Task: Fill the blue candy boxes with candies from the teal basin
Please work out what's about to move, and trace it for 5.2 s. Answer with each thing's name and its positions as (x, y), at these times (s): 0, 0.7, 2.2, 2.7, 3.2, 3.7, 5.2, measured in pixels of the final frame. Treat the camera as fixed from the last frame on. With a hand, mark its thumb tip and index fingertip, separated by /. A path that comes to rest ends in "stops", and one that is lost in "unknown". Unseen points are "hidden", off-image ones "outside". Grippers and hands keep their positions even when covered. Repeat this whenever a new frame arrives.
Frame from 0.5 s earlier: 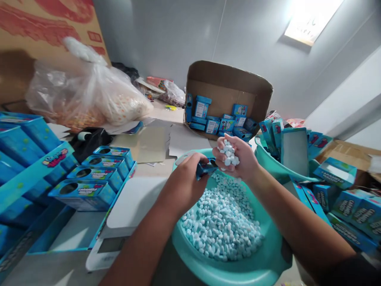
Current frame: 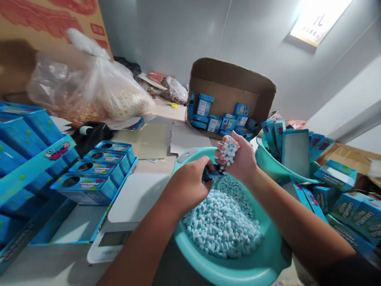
blue candy box: (213, 173) (209, 168) (204, 158) (203, 159) (201, 157) (205, 160) (218, 179)
handful of pale blue candies: (229, 150) (214, 164) hidden hidden hidden hidden hidden
handful of pale blue candies: hidden hidden hidden hidden (199, 203) (243, 163) (229, 173)
left hand: (209, 182)/(212, 172) (206, 176)/(208, 167) (201, 167)/(200, 158) (201, 168)/(201, 159) (203, 163)/(199, 154) (203, 168)/(202, 158) (217, 186)/(226, 172)
right hand: (230, 132)/(229, 143) (229, 135)/(222, 149) (193, 204)/(186, 197) (192, 198)/(183, 203) (198, 180)/(185, 185) (248, 150)/(246, 151) (256, 143)/(249, 152)

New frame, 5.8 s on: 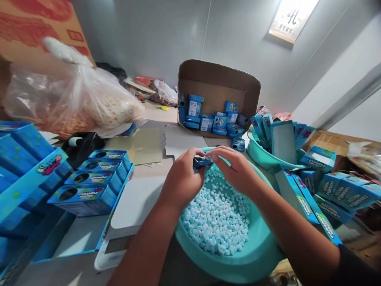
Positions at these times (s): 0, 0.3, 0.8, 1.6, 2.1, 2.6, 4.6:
blue candy box: (202, 163) (203, 162) (203, 162) (203, 161) (199, 157) (202, 162) (142, 186)
left hand: (203, 166)/(205, 156) (201, 167)/(206, 159) (202, 166)/(206, 159) (199, 164)/(208, 152) (202, 157)/(193, 140) (204, 156)/(190, 138) (239, 192)/(240, 151)
right hand: (213, 157)/(201, 157) (214, 158)/(213, 160) (210, 165)/(203, 156) (212, 163)/(205, 154) (210, 164)/(212, 140) (220, 152)/(226, 131) (261, 122)/(255, 127)

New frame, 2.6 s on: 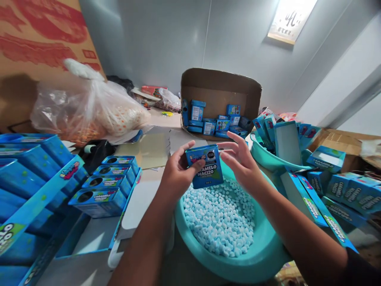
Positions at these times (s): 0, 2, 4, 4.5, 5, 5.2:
blue candy box: (205, 165) (149, 187) stops
blue candy box: hidden (260, 136) (204, 161) (201, 154) (206, 160) (209, 163)
handful of pale blue candies: hidden hidden hidden (210, 182) (225, 165) (234, 157)
left hand: (206, 160)/(193, 142) (241, 194)/(241, 153) (203, 167)/(198, 161) (204, 160)/(197, 152) (207, 165)/(203, 152) (207, 170)/(206, 156)
right hand: (221, 155)/(227, 135) (262, 124)/(257, 129) unknown

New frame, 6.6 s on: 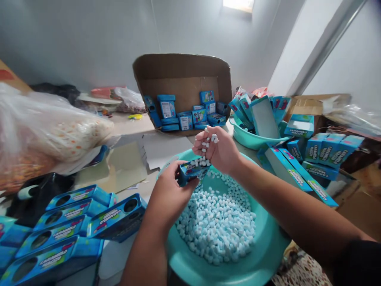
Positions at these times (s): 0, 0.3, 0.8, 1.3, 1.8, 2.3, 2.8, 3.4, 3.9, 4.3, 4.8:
blue candy box: (193, 172) (192, 171) (189, 167) (183, 167) (184, 169) (176, 163) (180, 164) (189, 170) (201, 174) stops
handful of pale blue candies: hidden hidden hidden hidden hidden hidden hidden (209, 157) (205, 145) (208, 148) (208, 156)
left hand: (198, 177)/(193, 165) (197, 177)/(192, 164) (195, 173)/(187, 160) (192, 171)/(182, 160) (191, 171)/(181, 158) (184, 166)/(171, 155) (189, 168)/(177, 157) (192, 177)/(186, 162) (203, 184)/(200, 170) (202, 182)/(199, 167) (202, 181)/(197, 165)
right hand: (206, 128)/(199, 138) (200, 136)/(189, 140) (197, 147)/(184, 146) (193, 152)/(188, 151) (190, 149)/(189, 144) (191, 238)/(181, 218) (210, 246)/(193, 233) (209, 167)/(205, 163) (192, 143)/(197, 139) (198, 137)/(206, 133) (203, 135)/(210, 137)

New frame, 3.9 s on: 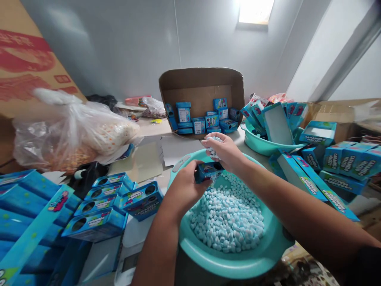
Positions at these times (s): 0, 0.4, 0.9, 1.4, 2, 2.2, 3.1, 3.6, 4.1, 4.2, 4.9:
blue candy box: (208, 171) (208, 169) (207, 169) (206, 168) (203, 166) (201, 164) (192, 163) (192, 163) (204, 173) stops
handful of pale blue candies: (213, 145) (216, 148) (215, 155) (212, 161) hidden hidden hidden hidden hidden hidden hidden
left hand: (210, 180)/(208, 168) (209, 178)/(207, 165) (209, 177)/(206, 163) (209, 176)/(207, 162) (207, 173)/(202, 159) (205, 171)/(199, 157) (198, 168)/(189, 157) (198, 167)/(191, 158) (205, 180)/(203, 171) (207, 180)/(206, 171) (209, 176)/(205, 164)
right hand: (202, 143)/(207, 140) (207, 138)/(215, 135) (211, 136)/(218, 139) (212, 134)/(211, 132) (208, 135)/(203, 136) (204, 139)/(202, 142) (204, 213)/(206, 199) (221, 252)/(205, 235) (206, 159)/(210, 156) (201, 152)/(207, 150) (209, 135)/(212, 140)

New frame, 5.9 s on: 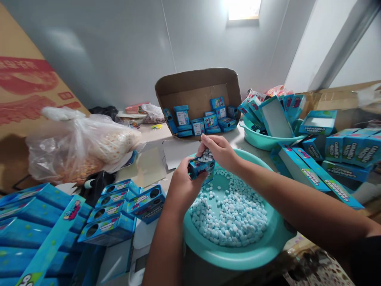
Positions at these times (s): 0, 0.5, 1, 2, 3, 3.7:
blue candy box: (201, 167) (194, 164) (192, 165) (191, 165) (192, 163) (198, 161)
left hand: (207, 171)/(199, 160) (198, 168)/(191, 159) (198, 167)/(190, 158) (197, 168)/(190, 158) (196, 169)/(190, 157) (202, 172)/(196, 159)
right hand: (201, 134)/(201, 156) (209, 129)/(202, 147) (202, 137)/(199, 155) (194, 149)/(195, 163) (209, 131)/(207, 153) (189, 172)/(194, 140)

